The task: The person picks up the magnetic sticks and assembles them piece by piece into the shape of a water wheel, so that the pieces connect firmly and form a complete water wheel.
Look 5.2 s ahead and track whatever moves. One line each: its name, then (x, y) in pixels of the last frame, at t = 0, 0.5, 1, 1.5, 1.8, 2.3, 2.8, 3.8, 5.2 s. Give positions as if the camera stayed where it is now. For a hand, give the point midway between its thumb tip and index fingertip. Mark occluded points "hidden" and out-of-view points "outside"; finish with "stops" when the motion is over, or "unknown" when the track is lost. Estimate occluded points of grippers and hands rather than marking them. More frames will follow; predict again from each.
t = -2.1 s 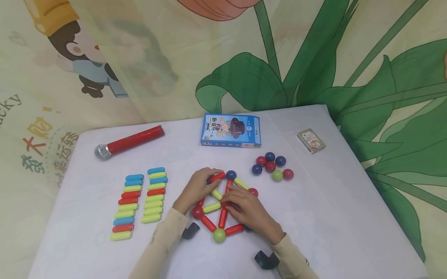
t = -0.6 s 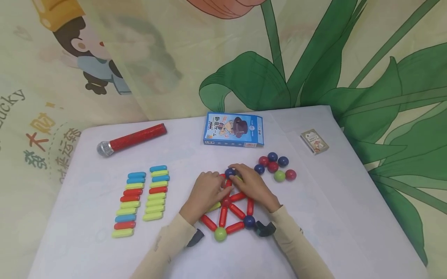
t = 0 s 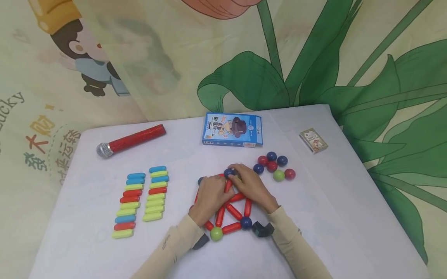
magnetic stick and ball wheel: (223, 202) (223, 202) (223, 201) (223, 201) (223, 201) (218, 192) stops
yellow-green magnetic stick: (152, 217) (152, 217) (152, 217) (152, 217) (152, 217) (152, 217) (151, 217) (209, 182) (218, 188)
dark blue magnetic ball: (258, 168) (258, 168) (258, 168) (258, 168) (258, 168) (255, 161) (248, 152) stops
left hand: (225, 191) (220, 186) (207, 180) (207, 180) (202, 185) (193, 193) (156, 211) (206, 184) (218, 187)
right hand: (227, 174) (228, 173) (237, 186) (237, 185) (240, 185) (237, 178) (253, 187) (252, 188) (266, 181)

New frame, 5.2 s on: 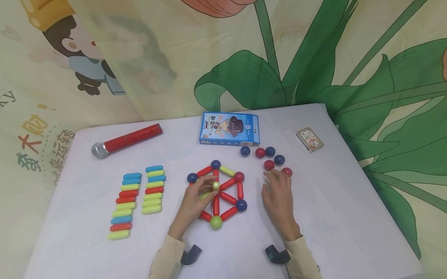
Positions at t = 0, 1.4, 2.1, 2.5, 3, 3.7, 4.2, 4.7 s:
yellow-green magnetic stick: (152, 209) (152, 209) (153, 208) (155, 209) (227, 187) (229, 176) stops
green magnetic ball: (276, 174) (217, 182) stops
left hand: (216, 187) (215, 184) (162, 202) (159, 208) (228, 189) (219, 182) (156, 198) (158, 203)
right hand: (263, 180) (214, 182) (251, 182) (251, 182) (231, 186) (232, 170) (254, 166) (255, 168)

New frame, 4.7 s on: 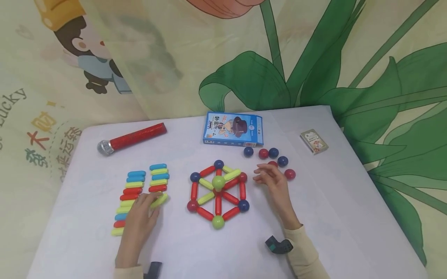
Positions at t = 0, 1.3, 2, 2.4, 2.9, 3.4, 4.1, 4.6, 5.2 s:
yellow-green magnetic stick: (233, 175) (233, 175) (233, 175) (233, 175) (233, 175) (233, 175) (233, 175) (233, 175) (225, 169)
yellow-green magnetic stick: (159, 201) (244, 172) (244, 174) (244, 174) (244, 174) (244, 174) (244, 174) (244, 174) hidden
yellow-green magnetic stick: (156, 195) (156, 195) (156, 195) (156, 195) (156, 195) (156, 195) (156, 195) (165, 191) (197, 185)
red magnetic ball: (272, 164) (272, 164) (263, 171) (249, 165) (245, 167) (246, 168) (246, 168) (246, 168) (235, 158)
left hand: (161, 201) (222, 179) (222, 179) (221, 180) (222, 180) (226, 178) (159, 187) (168, 190) (200, 185)
right hand: (258, 169) (245, 170) (258, 170) (248, 164) (244, 164) (244, 167) (260, 174) (238, 202) (234, 193)

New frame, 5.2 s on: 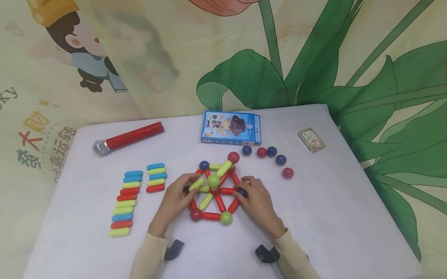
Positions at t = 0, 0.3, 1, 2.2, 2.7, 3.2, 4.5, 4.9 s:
yellow-green magnetic stick: (224, 168) (216, 165) stops
yellow-green magnetic stick: (196, 185) (198, 196) (232, 168) (231, 173) stops
red magnetic stick: (156, 188) (156, 188) (156, 188) (160, 187) (224, 167) (246, 165) (241, 170) (241, 170)
red magnetic ball: (233, 157) (215, 151) stops
red magnetic ball: (288, 173) (288, 173) (288, 173) (288, 173) (288, 173) (288, 173) (289, 173) (268, 167)
left hand: (199, 185) (200, 195) (205, 176) (158, 186) (218, 170) (185, 168) (199, 172) (227, 176)
right hand: (233, 193) (232, 177) (238, 165) (249, 165) (233, 163) (247, 161) (288, 163) (269, 165)

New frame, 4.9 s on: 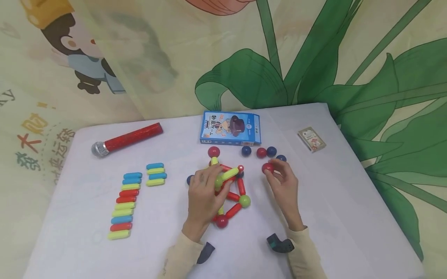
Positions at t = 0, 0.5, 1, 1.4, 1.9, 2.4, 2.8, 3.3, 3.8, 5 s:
yellow-green magnetic stick: (230, 174) (230, 173) (230, 172) (231, 172) (230, 172) (230, 172) (230, 172) (230, 172) (230, 172) (234, 165)
yellow-green magnetic stick: (156, 182) (156, 182) (156, 182) (156, 182) (156, 182) (155, 182) (157, 182) (190, 178) (199, 175) (209, 176)
blue magnetic stick: (158, 177) (158, 177) (158, 177) (158, 177) (158, 177) (158, 177) (158, 177) (158, 177) (158, 177) (184, 176)
red magnetic ball: (267, 168) (242, 165) (241, 164) (242, 163) (242, 164) (242, 164) (242, 164) (242, 164) (242, 164) (244, 155)
left hand: (226, 178) (227, 178) (227, 178) (228, 177) (220, 175) (153, 181) (156, 181) (188, 178) (199, 175) (184, 176)
right hand: (268, 165) (241, 162) (240, 161) (240, 160) (245, 160) (240, 182) (239, 182) (239, 181) (239, 181) (243, 171)

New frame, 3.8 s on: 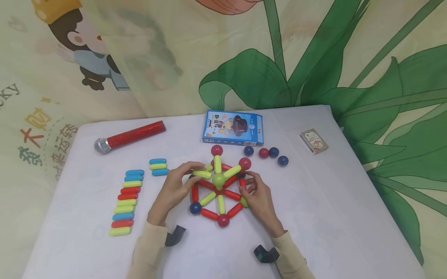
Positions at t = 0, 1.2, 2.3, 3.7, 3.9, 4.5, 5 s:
magnetic stick and ball wheel: (219, 189) (226, 185) (230, 187) stops
yellow-green magnetic stick: (233, 171) (237, 165) stops
yellow-green magnetic stick: (202, 174) (211, 175) (215, 180) (212, 183) (212, 183) (218, 183) (218, 183)
blue magnetic stick: (160, 172) (188, 175) (201, 185) hidden hidden hidden hidden
green magnetic ball: (219, 180) (226, 176) (233, 180) stops
red magnetic ball: (244, 164) (246, 155) stops
dark blue magnetic ball: (283, 161) (283, 161) (277, 159) (201, 185) stops
left hand: (201, 174) (186, 175) (203, 186) (202, 184) (202, 185) (170, 167) (162, 166)
right hand: (241, 181) (245, 171) (272, 158) (206, 184) (206, 184) (245, 175) (256, 183)

